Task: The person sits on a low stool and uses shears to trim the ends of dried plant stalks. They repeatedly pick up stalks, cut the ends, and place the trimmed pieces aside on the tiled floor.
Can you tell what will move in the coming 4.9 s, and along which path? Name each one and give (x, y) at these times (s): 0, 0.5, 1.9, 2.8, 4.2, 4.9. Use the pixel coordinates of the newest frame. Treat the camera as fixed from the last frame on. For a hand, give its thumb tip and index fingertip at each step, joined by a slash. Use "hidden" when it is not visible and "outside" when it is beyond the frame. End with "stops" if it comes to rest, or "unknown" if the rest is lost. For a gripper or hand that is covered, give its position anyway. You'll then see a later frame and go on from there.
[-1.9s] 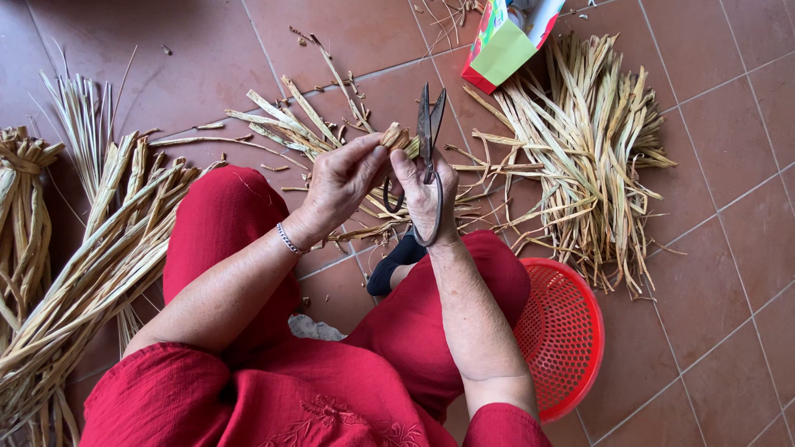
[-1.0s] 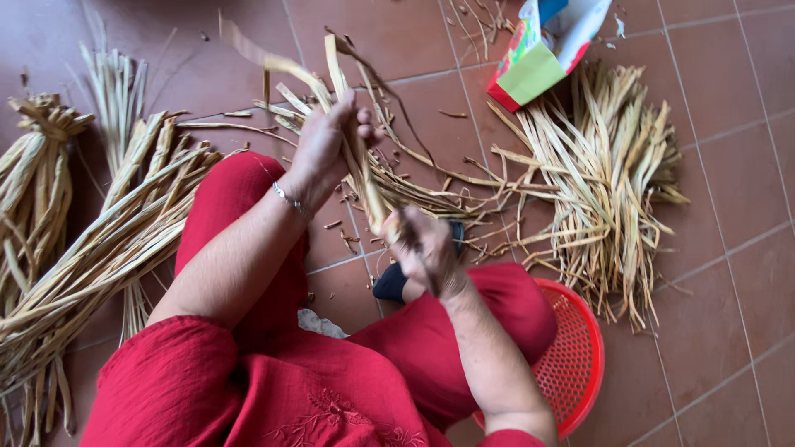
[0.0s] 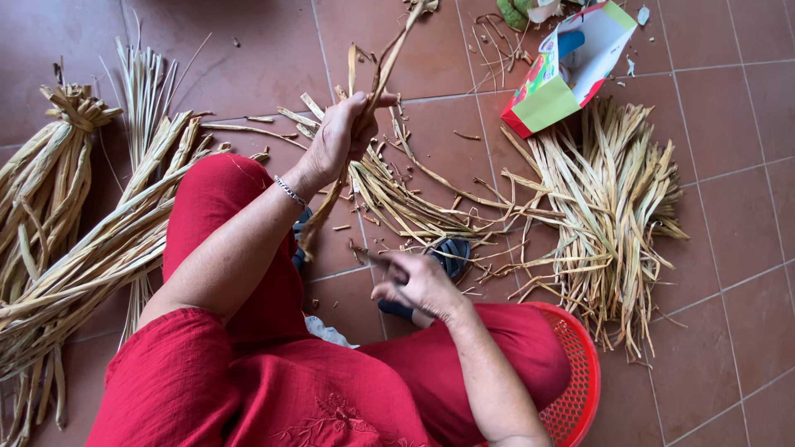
dark metal shears: (388, 267) (439, 218) (569, 244) (489, 248) (558, 212) (549, 204)
small bunch of dried stalks: (352, 143) (386, 170) (383, 196) (393, 237) hidden (63, 277)
left hand: (360, 95)/(391, 105) (408, 154)/(407, 163) (380, 201)/(390, 198) (383, 241)/(422, 234) unknown
right hand: (374, 295)/(385, 260) (420, 217)/(440, 189) (585, 250)/(551, 225) (518, 267)/(464, 226) (584, 203)/(544, 189) (577, 189)/(538, 184)

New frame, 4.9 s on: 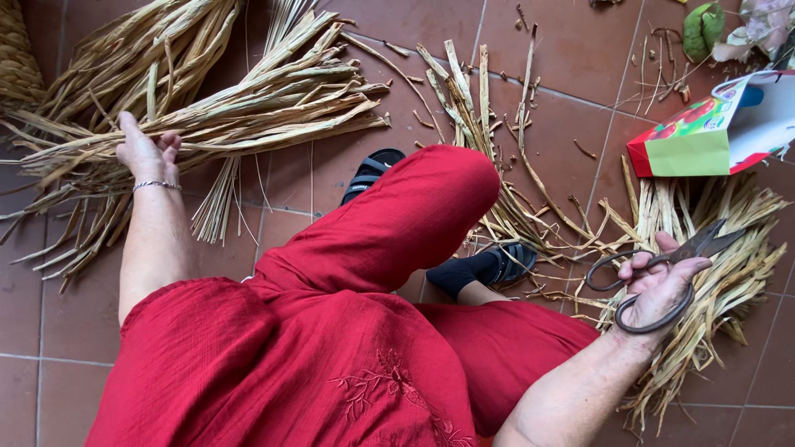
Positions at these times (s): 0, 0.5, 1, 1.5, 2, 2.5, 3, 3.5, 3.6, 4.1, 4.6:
dark metal shears: (665, 264) (667, 292) (674, 332) (661, 386) (663, 359) (651, 358) (641, 301) (671, 259) (662, 242) (646, 225) (637, 244)
small bunch of dried stalks: hidden hidden (455, 134) (437, 137) (423, 144) (423, 140) (570, 140) (579, 200) (572, 185) (560, 155) (555, 174)
left hand: (115, 97)/(140, 114) (218, 23)/(223, 35) (463, 116)/(454, 123) (455, 133)/(419, 134) (438, 141)/(431, 136) (440, 125)/(431, 124) (577, 135)/(576, 149) (577, 204)/(581, 206) (577, 198)/(588, 198) (583, 166)/(585, 169) (569, 188)/(568, 183)
right hand: (711, 266)/(660, 239) (708, 303)/(656, 268) (707, 352)/(657, 304) (689, 405)/(641, 352) (683, 380)/(643, 327) (665, 371)/(626, 324) (616, 282)/(625, 269) (660, 231)/(675, 219) (644, 218)/(661, 205) (662, 219)/(635, 183) (663, 243)/(629, 204)

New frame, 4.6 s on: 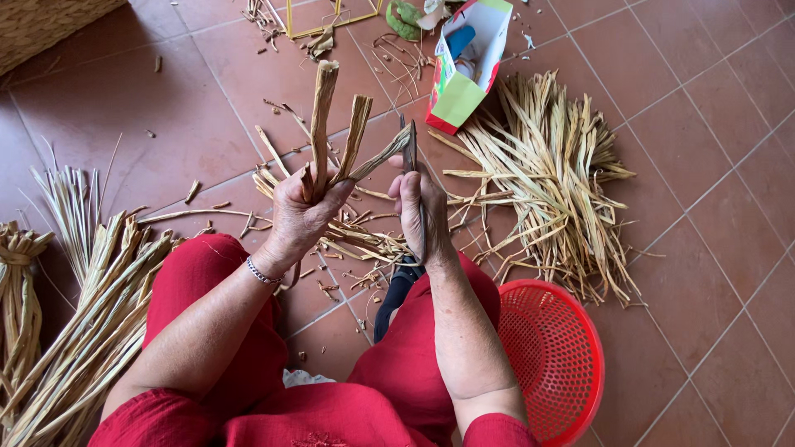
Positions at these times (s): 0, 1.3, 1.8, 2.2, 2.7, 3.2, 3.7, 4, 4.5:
dark metal shears: (414, 184) (402, 181) (402, 186) (400, 179) (433, 169) (425, 182) (420, 182) (398, 192) (419, 183)
small bunch of dried stalks: (323, 186) (317, 185) (330, 193) (329, 191) (331, 196) (323, 192) (364, 219) (364, 231) (373, 212)
left hand: (347, 185)/(343, 183) (341, 183)/(345, 170) (351, 195)/(352, 184) (349, 194)/(350, 184) (342, 187)/(360, 184) (338, 188)/(351, 184) (363, 239)/(368, 243) (361, 265)/(364, 265) (362, 238)/(381, 211)
right hand: (413, 173)/(393, 163) (406, 177)/(382, 176) (402, 177)/(391, 193) (401, 174)/(388, 185) (433, 167)/(417, 153) (403, 184)/(400, 166) (389, 183)/(393, 192) (369, 203)/(379, 208) (387, 183)/(393, 191)

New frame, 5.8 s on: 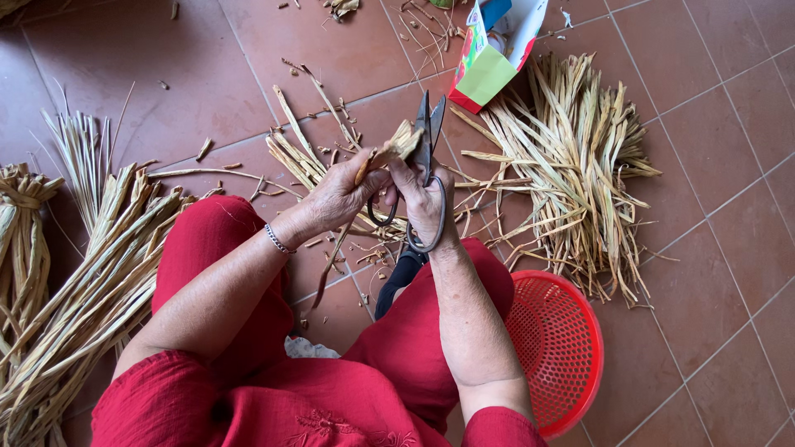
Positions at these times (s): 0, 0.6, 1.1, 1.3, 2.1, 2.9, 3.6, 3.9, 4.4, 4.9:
dark metal shears: (420, 168) (399, 180) (426, 172) (413, 168) (394, 171) (423, 169) (409, 168) (402, 171) (428, 159) (401, 167)
small bunch of dried stalks: (370, 174) (341, 137) (367, 160) (351, 146) (347, 145) (358, 146) (345, 152) (349, 152) (351, 153) (356, 151)
left hand: (386, 175)/(390, 161) (356, 140)/(356, 129) (381, 172)/(388, 155) (371, 151)/(372, 149) (365, 145)/(364, 146) (370, 155)/(362, 145) (362, 146)/(365, 140) (362, 148)/(364, 145) (365, 147)/(368, 137) (359, 148)/(367, 141)
right hand: (396, 160)/(389, 162) (379, 174)/(386, 155) (400, 161)/(401, 168) (407, 155)/(391, 157) (393, 164)/(380, 170) (394, 162)/(401, 165) (405, 149)/(388, 152) (398, 152)/(382, 162) (424, 141)/(402, 159) (379, 161)/(380, 161)

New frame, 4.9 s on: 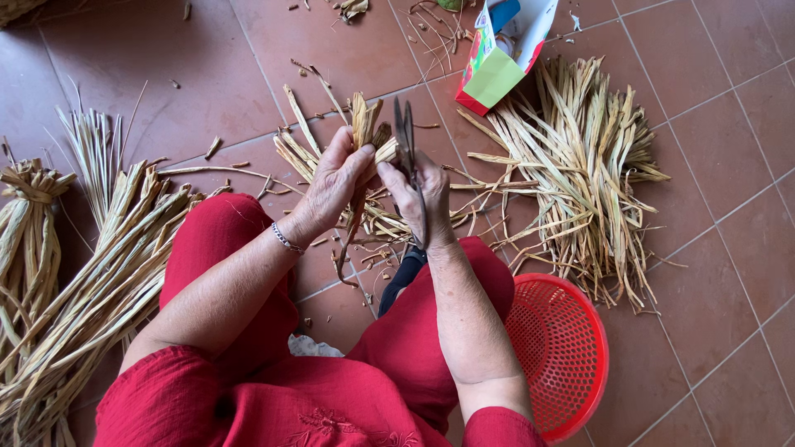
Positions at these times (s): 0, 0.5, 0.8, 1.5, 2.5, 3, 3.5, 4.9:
dark metal shears: (410, 168) (422, 163) (421, 160) (449, 148) (351, 274) (357, 287) (382, 245) (427, 173)
small bunch of dried stalks: (365, 151) (375, 151) (378, 154) (395, 143) (293, 140) (278, 120) (298, 107) (320, 153)
left hand: (368, 149)/(375, 141) (373, 153)/(387, 144) (371, 153)/(387, 140) (385, 146)/(384, 149) (274, 72)/(291, 82) (249, 43)/(265, 49) (307, 88)/(322, 96) (346, 146)/(345, 158)
right hand: (388, 162)/(389, 161) (396, 159)/(398, 146) (395, 158)/(399, 143) (421, 135)/(420, 128) (357, 272)/(345, 265) (368, 288)/(357, 281) (365, 263)/(353, 236) (440, 164)/(406, 156)

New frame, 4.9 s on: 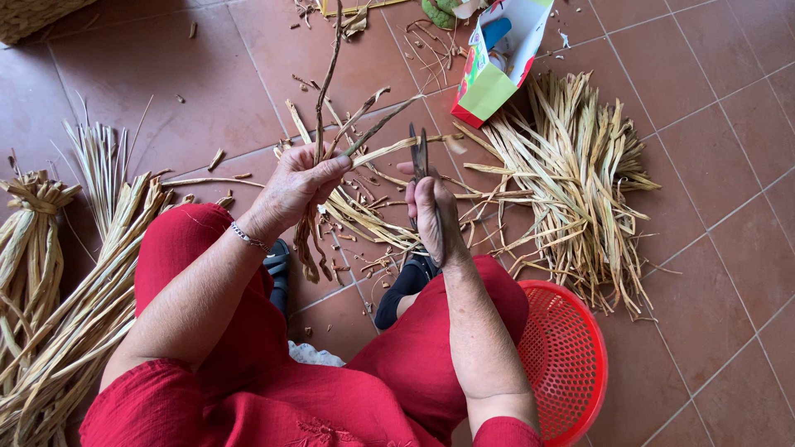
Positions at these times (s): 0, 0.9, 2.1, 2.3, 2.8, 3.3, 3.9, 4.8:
dark metal shears: (422, 186) (424, 202) (425, 193) (416, 205) (425, 197) (457, 170) (461, 170) (483, 218)
small bunch of dried stalks: (320, 168) (317, 179) (324, 188) (328, 195) (330, 187) (161, 135) (49, 341) hidden
left hand: (345, 161)/(344, 172) (349, 175)/(344, 188) (352, 177)/(364, 192) (357, 191)/(359, 212) (350, 187)/(355, 193) (106, 123)/(121, 137) outside/(7, 345) unknown
right hand: (435, 177)/(402, 170) (404, 193)/(404, 166) (417, 190)/(406, 175) (404, 206)/(396, 175) (418, 189)/(410, 181) (461, 157)/(442, 159) (465, 149)/(452, 159) (467, 209)/(470, 206)

